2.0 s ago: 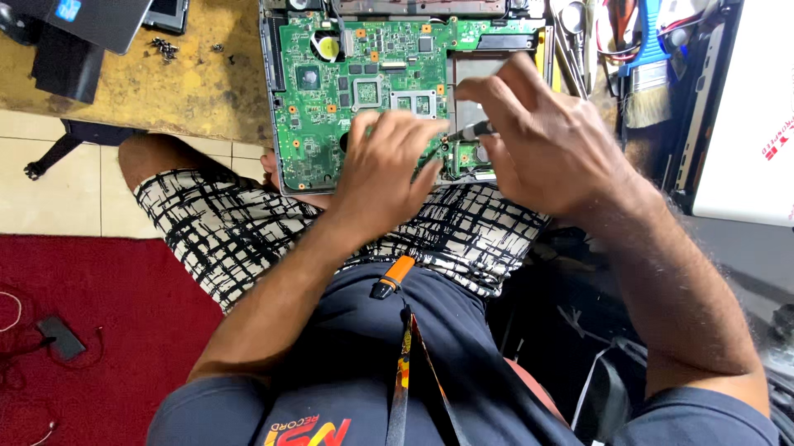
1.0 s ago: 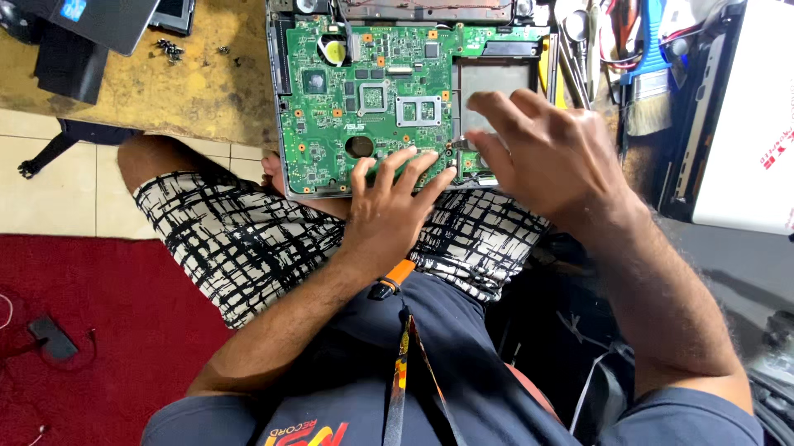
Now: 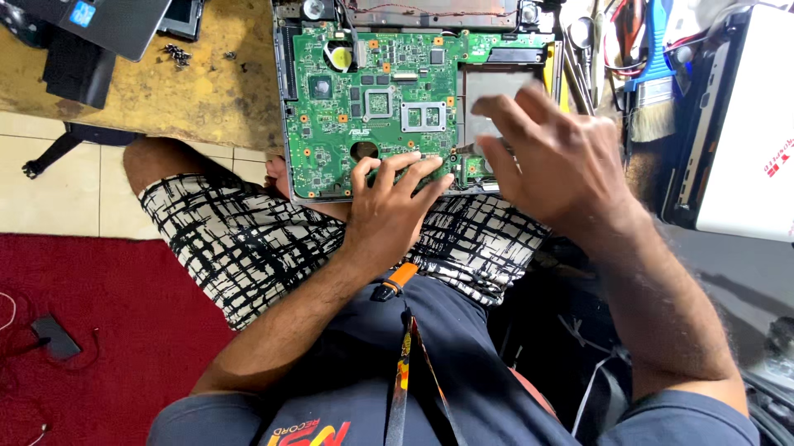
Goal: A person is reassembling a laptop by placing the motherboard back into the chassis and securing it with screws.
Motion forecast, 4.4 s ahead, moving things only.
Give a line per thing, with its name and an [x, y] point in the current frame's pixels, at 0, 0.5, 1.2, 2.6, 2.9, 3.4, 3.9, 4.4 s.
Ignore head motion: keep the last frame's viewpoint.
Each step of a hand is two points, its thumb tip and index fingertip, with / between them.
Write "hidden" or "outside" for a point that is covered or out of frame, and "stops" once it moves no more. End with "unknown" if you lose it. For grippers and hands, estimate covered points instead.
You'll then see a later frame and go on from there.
silver and black precision screwdriver: [486, 147] [487, 144] [530, 157] [556, 192] [550, 184] [492, 195] [472, 196] [463, 188]
left hand: [408, 197]/[446, 179] [430, 196]/[440, 180] [243, 70]/[246, 74] [461, 184]/[456, 178] [438, 169]/[451, 148] [411, 189]/[439, 178] stops
right hand: [477, 134]/[481, 110] [481, 150]/[473, 105] [522, 150]/[549, 145] [559, 196]/[606, 192] [542, 185]/[583, 184] [471, 191]/[495, 188] [456, 193]/[467, 192] [454, 192]/[472, 184]

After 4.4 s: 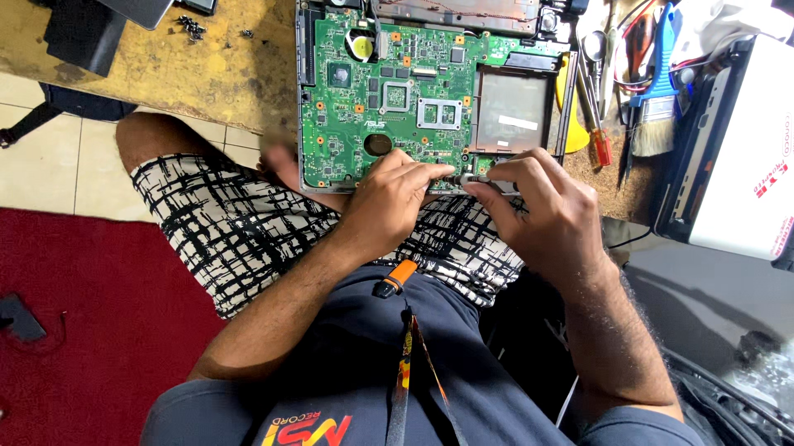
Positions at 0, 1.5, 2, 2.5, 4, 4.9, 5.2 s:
silver and black precision screwdriver: [481, 181] [475, 185] [469, 183] [475, 185] [493, 179] [529, 194] [535, 197]
left hand: [423, 181]/[449, 173] [479, 197]/[464, 161] [461, 201]/[460, 145] [424, 187]/[445, 225] [266, 64]/[262, 48] [442, 191]/[442, 189] [449, 188]/[452, 185]
right hand: [472, 184]/[491, 177] [462, 187]/[460, 158] [469, 182]/[463, 161] [465, 191]/[463, 160] [471, 187]/[487, 159] [544, 193]/[587, 168] [543, 201]/[589, 183]

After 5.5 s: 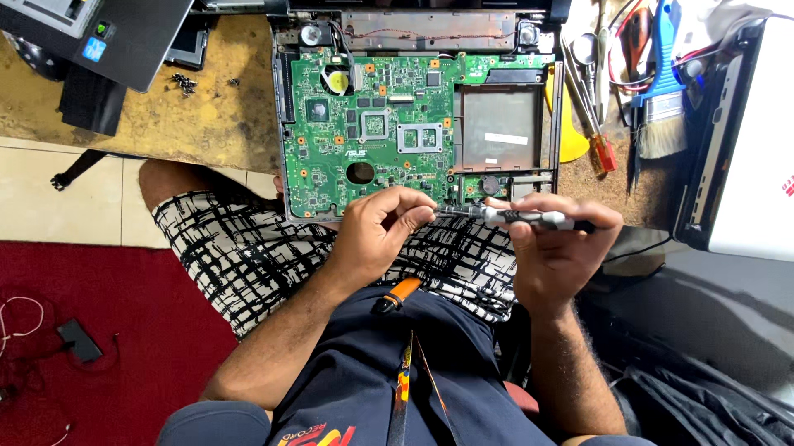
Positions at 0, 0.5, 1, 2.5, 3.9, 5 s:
silver and black precision screwdriver: [519, 217] [561, 199] [573, 52] [564, 37] [494, 177] [491, 178]
left hand: [432, 207]/[436, 206] [474, 203]/[481, 168] [460, 175]/[455, 132] [441, 148]/[445, 119] [234, 71]/[233, 77] [238, 75]/[241, 75]
right hand: [512, 219]/[570, 209] [548, 205]/[606, 196] [556, 43]/[604, 24] [555, 37]/[576, 14] [496, 178]/[520, 170] [492, 179]/[517, 171]

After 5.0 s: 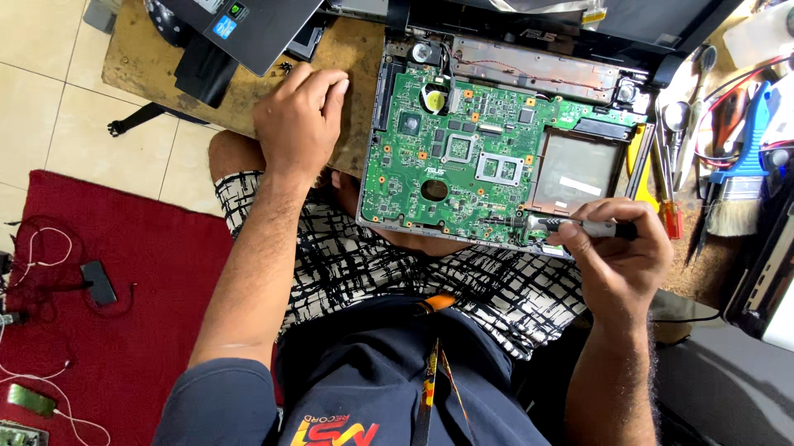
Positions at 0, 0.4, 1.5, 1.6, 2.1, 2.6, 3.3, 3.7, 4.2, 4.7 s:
silver and black precision screwdriver: [566, 225] [581, 221] [558, 240] [559, 239] [564, 216] [528, 196] [514, 197] [513, 193] [507, 186] [497, 195]
left hand: [342, 76]/[344, 76] [376, 140]/[383, 149] [474, 220]/[471, 216] [473, 222]/[472, 216] [481, 214]/[487, 167] [449, 213]/[489, 180] [448, 211]/[487, 182] [449, 209]/[486, 179] [454, 210]/[486, 170] [419, 179]/[426, 152]
right hand: [566, 227]/[594, 224] [590, 229]/[614, 227] [567, 243]/[599, 247] [567, 242]/[598, 247] [551, 211]/[594, 199] [513, 197]/[526, 181] [498, 202]/[515, 190] [500, 200]/[515, 182] [495, 185]/[513, 184] [490, 201]/[490, 154]

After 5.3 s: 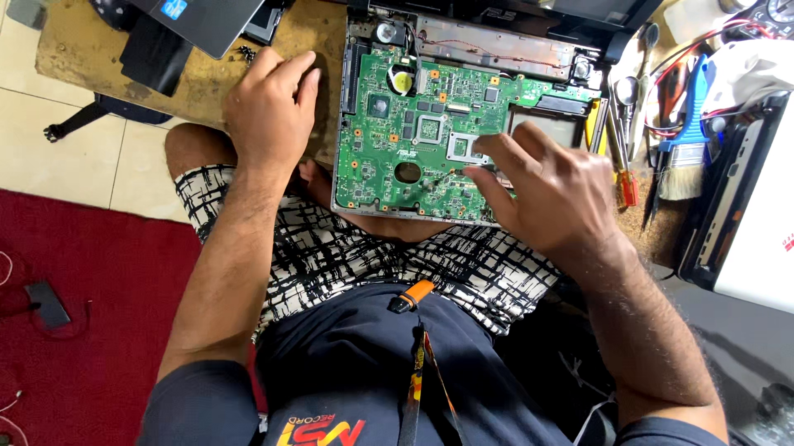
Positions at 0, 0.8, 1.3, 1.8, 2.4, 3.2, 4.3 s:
silver and black precision screwdriver: [481, 170] [471, 170] [473, 170] [484, 170] [509, 174] [603, 223] [549, 214]
left hand: [315, 71]/[311, 56] [320, 88]/[328, 100] [442, 175]/[436, 177] [430, 162]/[434, 163] [438, 167]/[435, 171] [501, 204]/[499, 204] [491, 204]/[507, 205]
right hand: [464, 168]/[483, 149] [469, 170]/[475, 150] [458, 166]/[480, 146] [468, 173]/[468, 133] [482, 178]/[496, 142] [595, 218]/[642, 229] [542, 220]/[547, 215]

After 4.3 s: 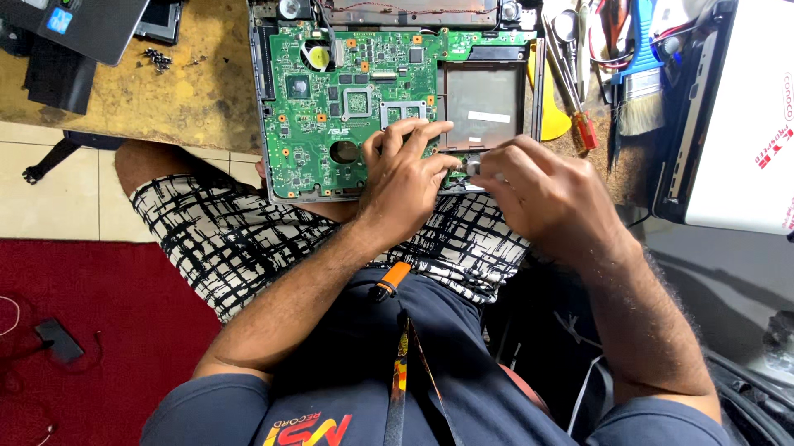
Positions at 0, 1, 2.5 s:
left hand: [440, 171]/[457, 169] [480, 166]/[486, 142] [453, 151]/[468, 138]
right hand: [481, 177]/[484, 171] [488, 154]/[475, 144] [469, 167]/[469, 127]

